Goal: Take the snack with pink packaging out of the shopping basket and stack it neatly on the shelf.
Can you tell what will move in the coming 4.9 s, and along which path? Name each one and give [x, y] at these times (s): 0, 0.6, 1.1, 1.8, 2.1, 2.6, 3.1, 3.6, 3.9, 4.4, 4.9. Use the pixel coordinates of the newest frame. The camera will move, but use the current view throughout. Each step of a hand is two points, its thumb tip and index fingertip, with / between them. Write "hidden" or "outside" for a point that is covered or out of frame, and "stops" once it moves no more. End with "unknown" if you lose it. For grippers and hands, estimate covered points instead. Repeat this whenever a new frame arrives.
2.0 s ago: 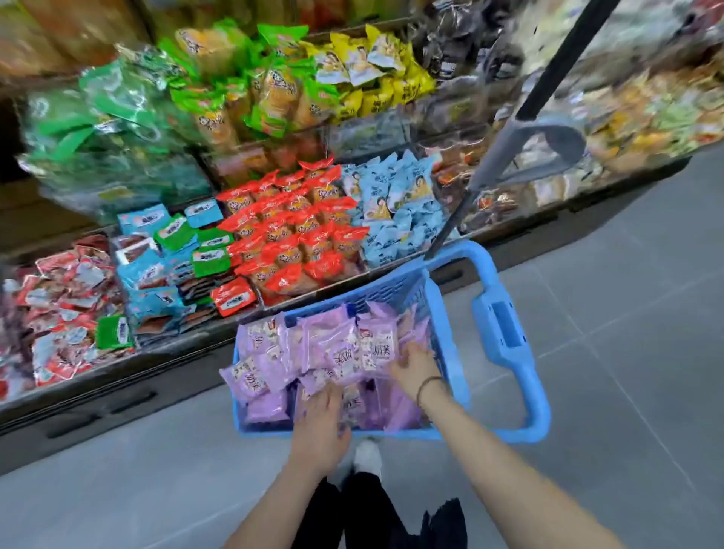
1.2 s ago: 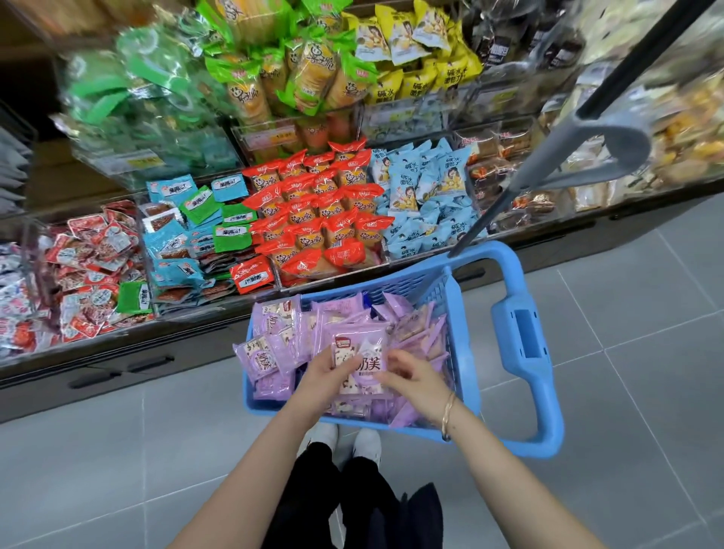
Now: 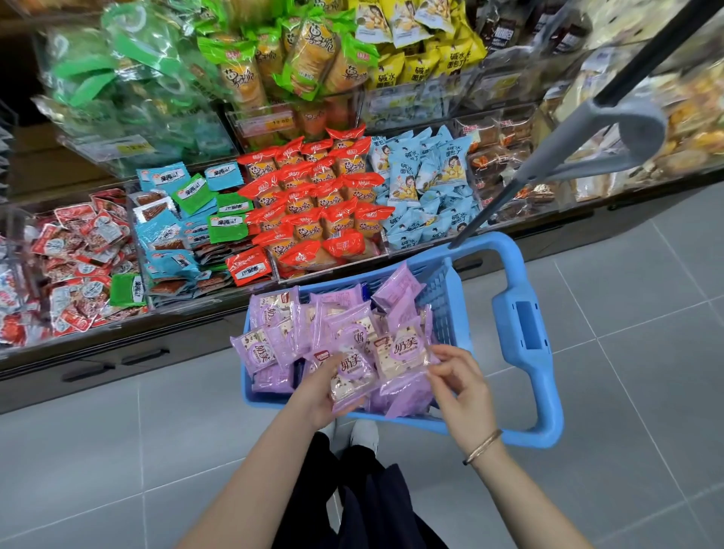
pink snack packet: [400, 351] [327, 365] [307, 363] hidden hidden hidden hidden hidden hidden hidden hidden
pink snack packet: hidden [401, 315] [425, 314] [327, 355] [266, 390] [221, 433] outside outside outside outside outside
pink snack packet: hidden hidden hidden hidden [346, 384] [341, 371] [230, 341] [37, 288] outside outside outside
left hand: [347, 355]/[353, 367] [321, 352]/[313, 346] [300, 347]/[298, 344] [337, 356]/[316, 348] [274, 390]/[268, 382] [231, 432]/[232, 422] [28, 427]/[61, 408] outside outside outside outside
right hand: [430, 372]/[429, 378] [385, 326]/[410, 312] [441, 325]/[440, 319] [344, 370]/[347, 375] [360, 376]/[367, 369] [350, 369]/[364, 366] [234, 336]/[248, 330] [61, 298]/[45, 296] [17, 208]/outside outside outside

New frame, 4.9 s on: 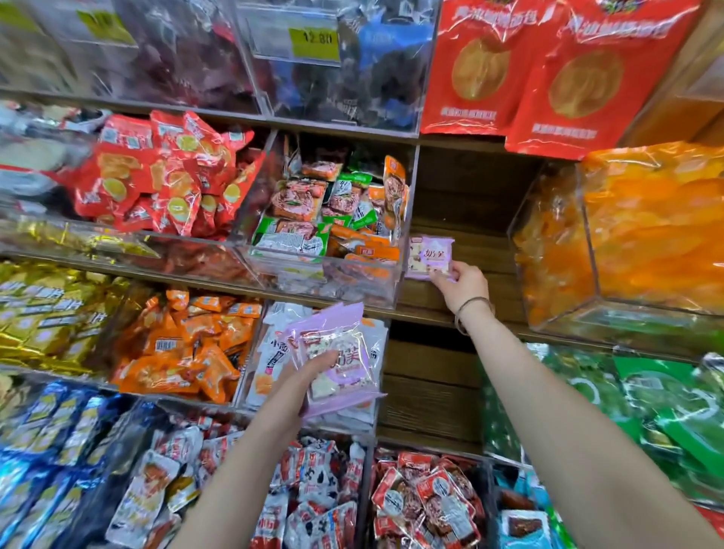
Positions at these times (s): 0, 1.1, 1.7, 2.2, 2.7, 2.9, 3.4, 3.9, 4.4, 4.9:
pink snack packet: hidden hidden hidden hidden hidden hidden hidden hidden [396, 378] [487, 320]
pink snack packet: hidden hidden [381, 364] [384, 359] [380, 359] [382, 358] [417, 354] [443, 292] [429, 286] [429, 286]
pink snack packet: [335, 358] [394, 348] [489, 292] [488, 262] [485, 239] stops
pink snack packet: [430, 257] [432, 235] stops
left hand: [331, 350]/[336, 334] [373, 336]/[373, 334] [373, 373]/[384, 356] [379, 367]/[388, 353] [374, 365]/[388, 351] [374, 363]/[388, 352] [421, 366]/[414, 353] [373, 362]/[377, 352] [394, 345]/[385, 335] [395, 238]/[380, 256]
right hand: [432, 269]/[442, 265] [414, 361]/[416, 368] [501, 306]/[528, 304] [469, 290]/[484, 276] [462, 263]/[478, 245] [454, 269]/[472, 243] [441, 372]/[450, 349] [460, 302]/[464, 298] [431, 355]/[426, 349] [507, 325]/[497, 327]

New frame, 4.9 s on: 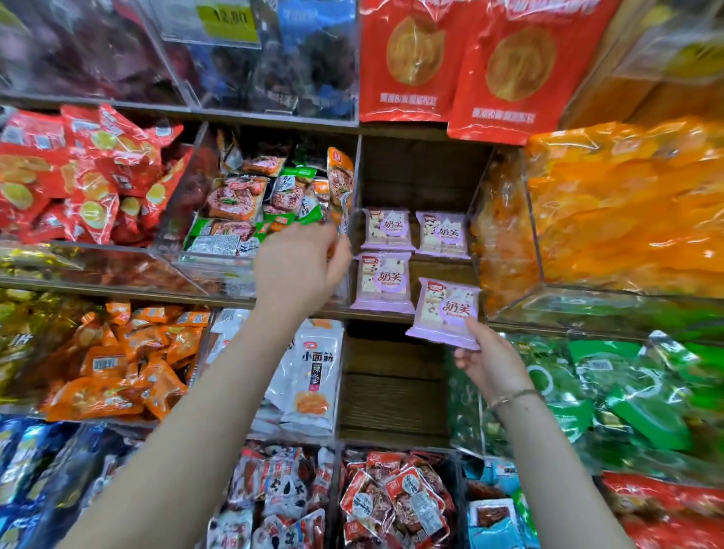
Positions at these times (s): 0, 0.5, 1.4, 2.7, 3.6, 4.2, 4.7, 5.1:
pink snack packet: [445, 312] [453, 304] [450, 288] [450, 288] [450, 288] [450, 288] [450, 288] hidden
left hand: [335, 235]/[322, 255] [333, 236]/[322, 261] outside outside outside outside outside outside
right hand: [461, 317]/[453, 320] [433, 350]/[447, 321] outside outside outside outside outside outside

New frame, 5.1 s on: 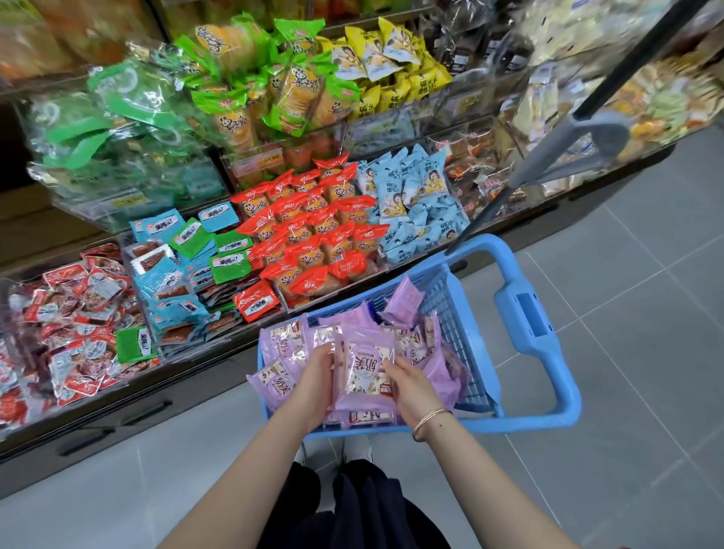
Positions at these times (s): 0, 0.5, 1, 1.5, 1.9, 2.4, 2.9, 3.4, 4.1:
pink snack packet: [337, 364] [344, 367] [370, 400] hidden hidden hidden hidden hidden hidden
pink snack packet: [366, 369] [398, 366] [386, 371] [375, 389] [353, 391] [343, 389] hidden hidden hidden
pink snack packet: hidden hidden hidden hidden [427, 376] [405, 349] [360, 371] [352, 388] [285, 401]
pink snack packet: hidden hidden hidden hidden hidden hidden hidden [432, 372] [456, 372]
left hand: [337, 351]/[359, 362] [330, 346]/[337, 352] [387, 367]/[358, 353] [390, 366]/[363, 353] [363, 380]/[328, 366] [348, 371]/[327, 379] [360, 361]/[343, 371] [359, 392]/[350, 382] [296, 408]/[300, 399]
right hand: [381, 363]/[369, 363] [407, 345]/[399, 334] [380, 334]/[387, 311] [377, 360]/[375, 347] [446, 395]/[436, 383] [426, 374]/[435, 374] [403, 393]/[393, 395] [405, 377]/[408, 373] [467, 377]/[466, 377]

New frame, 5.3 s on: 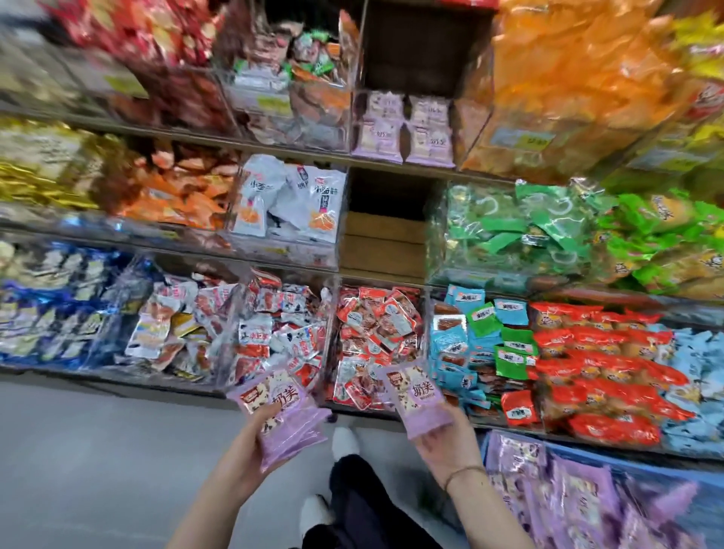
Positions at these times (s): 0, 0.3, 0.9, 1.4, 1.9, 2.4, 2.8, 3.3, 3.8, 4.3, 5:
pink snack packet: hidden hidden hidden hidden hidden hidden hidden hidden [356, 186] [323, 193] [322, 183]
pink snack packet: hidden hidden hidden hidden hidden [329, 208] [327, 210] [347, 200] [387, 180] [388, 89] [387, 83]
pink snack packet: [277, 408] [294, 311] [297, 173] [305, 164] [357, 181] [415, 110] [427, 92] [424, 78] stops
pink snack packet: [414, 396] [402, 292] [388, 79] [384, 91] [382, 86] [382, 86] [382, 86] [382, 86] [382, 86] hidden hidden
left hand: [281, 411]/[301, 408] [300, 320]/[308, 319] [308, 188]/[308, 191] [312, 186]/[319, 186] [334, 171]/[358, 191] [322, 197]/[335, 192] [320, 195]/[327, 196] [343, 188]/[345, 190] [360, 161]/[354, 186] [315, 197]/[320, 190] [314, 187]/[320, 178]
right hand: [430, 406]/[417, 396] [416, 308]/[409, 305] [397, 93]/[401, 90] [387, 103]/[402, 95] [368, 211]/[368, 208] [426, 141]/[426, 138] [431, 101]/[434, 107] [399, 138]/[404, 129] [400, 176]/[396, 187] [395, 84]/[395, 88] [385, 83]/[403, 69]

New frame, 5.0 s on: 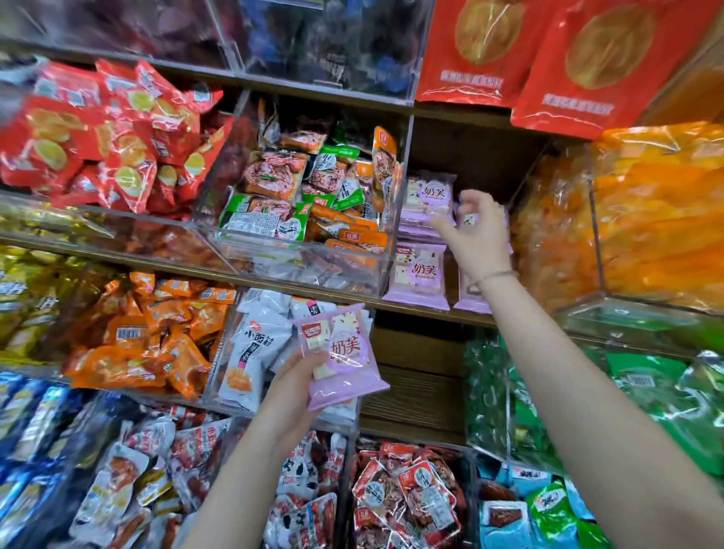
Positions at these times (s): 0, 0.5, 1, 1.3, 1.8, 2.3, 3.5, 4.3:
pink snack packet: [475, 289] [475, 289] [475, 289] [475, 289] [475, 289] [482, 273] [490, 276] [500, 295]
pink snack packet: [340, 354] [430, 344] [476, 227] [489, 222] [490, 218] [489, 210] stops
left hand: [330, 353]/[338, 339] [398, 357]/[389, 338] [365, 382]/[367, 339] [366, 377]/[367, 337] [367, 377]/[367, 336] [367, 378]/[368, 337] [375, 380]/[374, 339] outside
right hand: [431, 216]/[455, 196] [454, 361]/[446, 364] [486, 240]/[480, 244] [502, 232]/[498, 234] [486, 252]/[501, 244] [492, 243]/[486, 244] [458, 299]/[460, 278] outside

